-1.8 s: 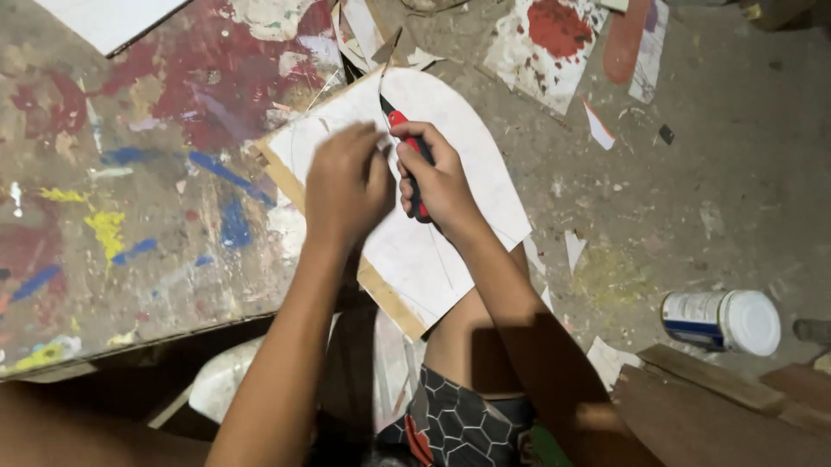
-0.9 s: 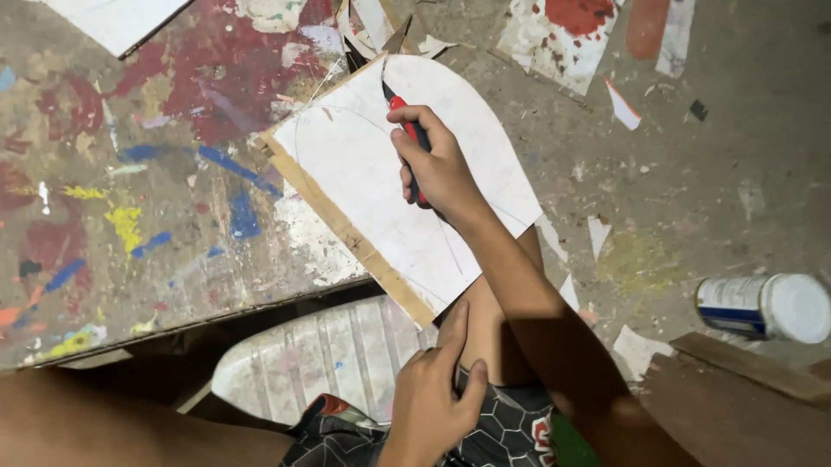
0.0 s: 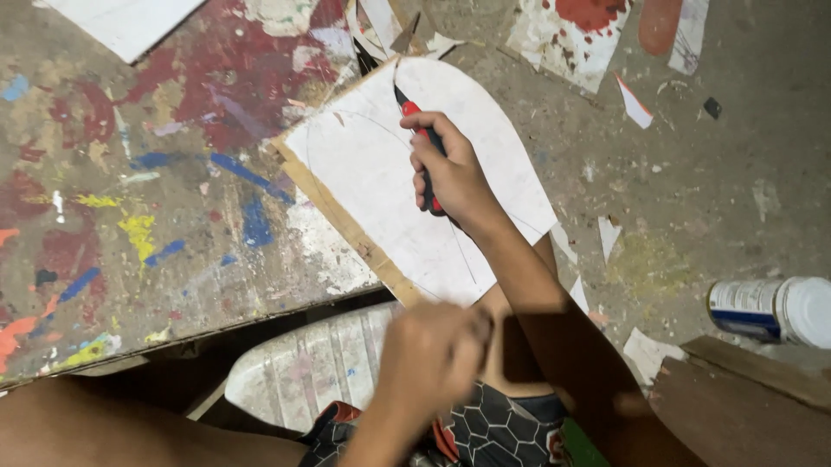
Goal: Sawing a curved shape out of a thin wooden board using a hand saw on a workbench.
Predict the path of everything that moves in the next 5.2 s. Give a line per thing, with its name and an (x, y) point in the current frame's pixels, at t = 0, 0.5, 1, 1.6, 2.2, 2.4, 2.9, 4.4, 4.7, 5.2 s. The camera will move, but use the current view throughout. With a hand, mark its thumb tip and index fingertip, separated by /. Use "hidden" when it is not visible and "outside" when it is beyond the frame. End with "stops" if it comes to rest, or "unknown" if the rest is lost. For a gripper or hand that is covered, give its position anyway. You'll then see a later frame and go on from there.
hand saw with red and black handle: (414, 119) (412, 121) (416, 120) (403, 119) (418, 105) (403, 104) (408, 108) (412, 106) (414, 105) (419, 96)
left hand: (465, 335)/(480, 351) (383, 151)/(376, 116) (377, 149)/(373, 116) (383, 143)/(382, 105) (384, 139)/(383, 102) (391, 136)/(389, 93) (384, 139)/(388, 104) (385, 45)/(386, 49) (388, 42)/(387, 43) (387, 36)/(387, 35)
right hand: (417, 138)/(402, 130) (414, 147)/(400, 127) (407, 152)/(398, 132) (400, 143)/(409, 111) (431, 114)/(422, 101) (397, 134)/(397, 95) (404, 136)/(413, 112) (415, 120)/(413, 109) (418, 122)/(419, 107) (424, 112)/(424, 93)

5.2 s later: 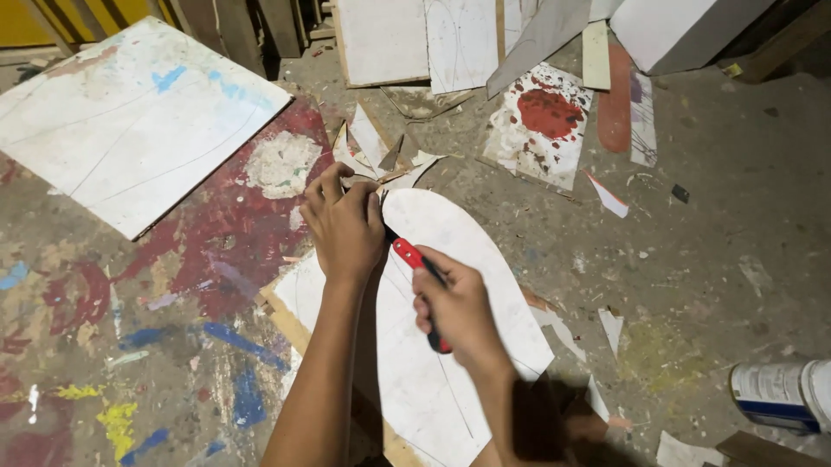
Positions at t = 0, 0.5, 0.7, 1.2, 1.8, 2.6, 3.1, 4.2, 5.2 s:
hand saw with red and black handle: (409, 254) (411, 248) (399, 254) (409, 259) (409, 259) (389, 261) (403, 250) (408, 244) (413, 232)
left hand: (375, 197)/(375, 195) (377, 199)/(379, 194) (377, 199)/(379, 194) (383, 210)/(384, 205) (368, 249)/(339, 214) (367, 262)/(350, 233) (364, 258)/(351, 228) stops
right hand: (415, 272)/(414, 248) (418, 262)/(416, 242) (402, 276)/(404, 245) (413, 276)/(412, 253) (400, 275)/(392, 282) (375, 291)/(380, 298) (401, 265)/(413, 272) (425, 272)/(426, 247) (407, 236)/(423, 236)

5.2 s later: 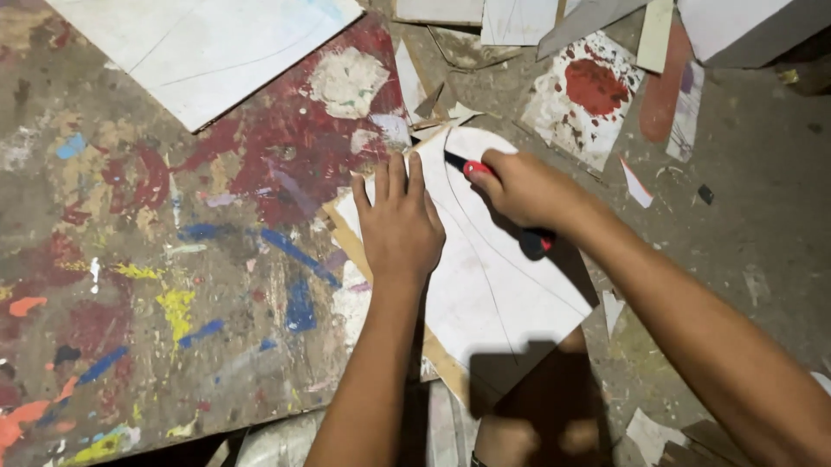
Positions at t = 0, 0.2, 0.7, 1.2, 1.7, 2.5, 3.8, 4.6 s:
hand saw with red and black handle: (478, 173) (476, 170) (476, 180) (476, 191) (475, 185) (478, 181) (522, 139) (554, 290)
left hand: (424, 191)/(414, 155) (427, 189)/(417, 153) (428, 193)/(423, 154) (466, 132)/(447, 138) (457, 132)/(446, 134) (457, 124)/(449, 127) (454, 132)/(449, 135) (446, 231)/(423, 181)
right hand: (473, 174)/(485, 178) (473, 174)/(484, 182) (478, 180)/(479, 201) (470, 186)/(475, 196) (475, 186)/(478, 206) (477, 181)/(487, 183) (510, 148)/(516, 152) (577, 347)/(591, 284)

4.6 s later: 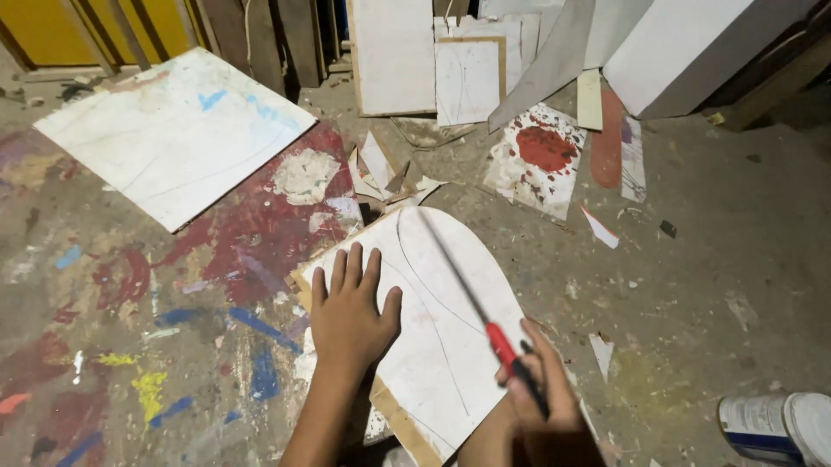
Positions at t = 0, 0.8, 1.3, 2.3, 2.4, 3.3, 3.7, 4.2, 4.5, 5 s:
hand saw with red and black handle: (491, 331) (472, 370) (466, 356) (461, 332) (461, 335) (413, 248) (503, 211) (484, 376) (480, 388) (482, 380)
left hand: (397, 289)/(375, 249) (385, 272)/(382, 239) (385, 273)/(380, 238) (390, 267)/(382, 234) (389, 266)/(382, 233) (392, 272)/(392, 245) (389, 271)/(386, 243) (386, 268)/(379, 243) stops
right hand: (513, 380)/(524, 322) (496, 423)/(490, 370) (485, 410)/(478, 354) (484, 377)/(467, 328) (483, 385)/(470, 336) (412, 255)/(417, 239) (516, 246)/(515, 204) (510, 437)/(500, 385) (504, 454)/(493, 394) (504, 445)/(498, 386)

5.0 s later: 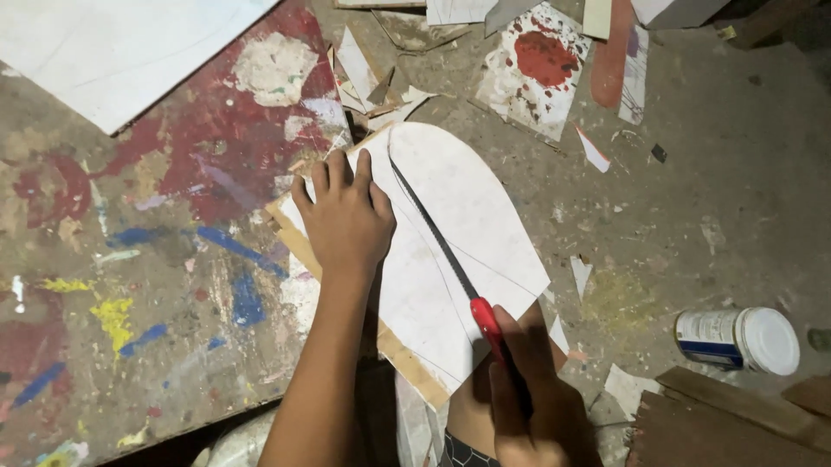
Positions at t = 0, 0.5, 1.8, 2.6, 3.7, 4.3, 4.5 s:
hand saw with red and black handle: (479, 305) (454, 294) (445, 267) (403, 221) (403, 211) (430, 67) (499, 205)
left hand: (372, 184)/(362, 158) (373, 185)/(361, 154) (384, 188)/(378, 160) (367, 193)/(354, 157) (370, 183)/(363, 150) (369, 192)/(361, 154) (366, 191)/(356, 153)
right hand: (501, 369)/(495, 311) (470, 345)/(464, 294) (454, 305)/(451, 257) (402, 242)/(406, 208) (404, 233)/(408, 195) (433, 94)/(430, 68) (510, 232)/(502, 193)

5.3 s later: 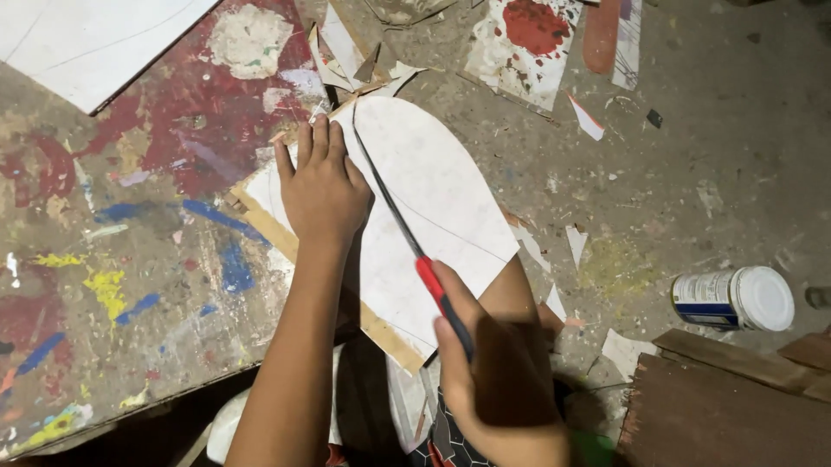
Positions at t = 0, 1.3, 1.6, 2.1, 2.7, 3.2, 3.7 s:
hand saw with red and black handle: (425, 266) (454, 277) (443, 243) (447, 261) (426, 242) (399, 209) (380, 177)
right hand: (444, 321)/(434, 263) (474, 328)/(463, 273) (460, 286)/(445, 234) (467, 308)/(449, 260) (444, 281)/(429, 230) (408, 233)/(400, 191) (381, 193)/(383, 160)

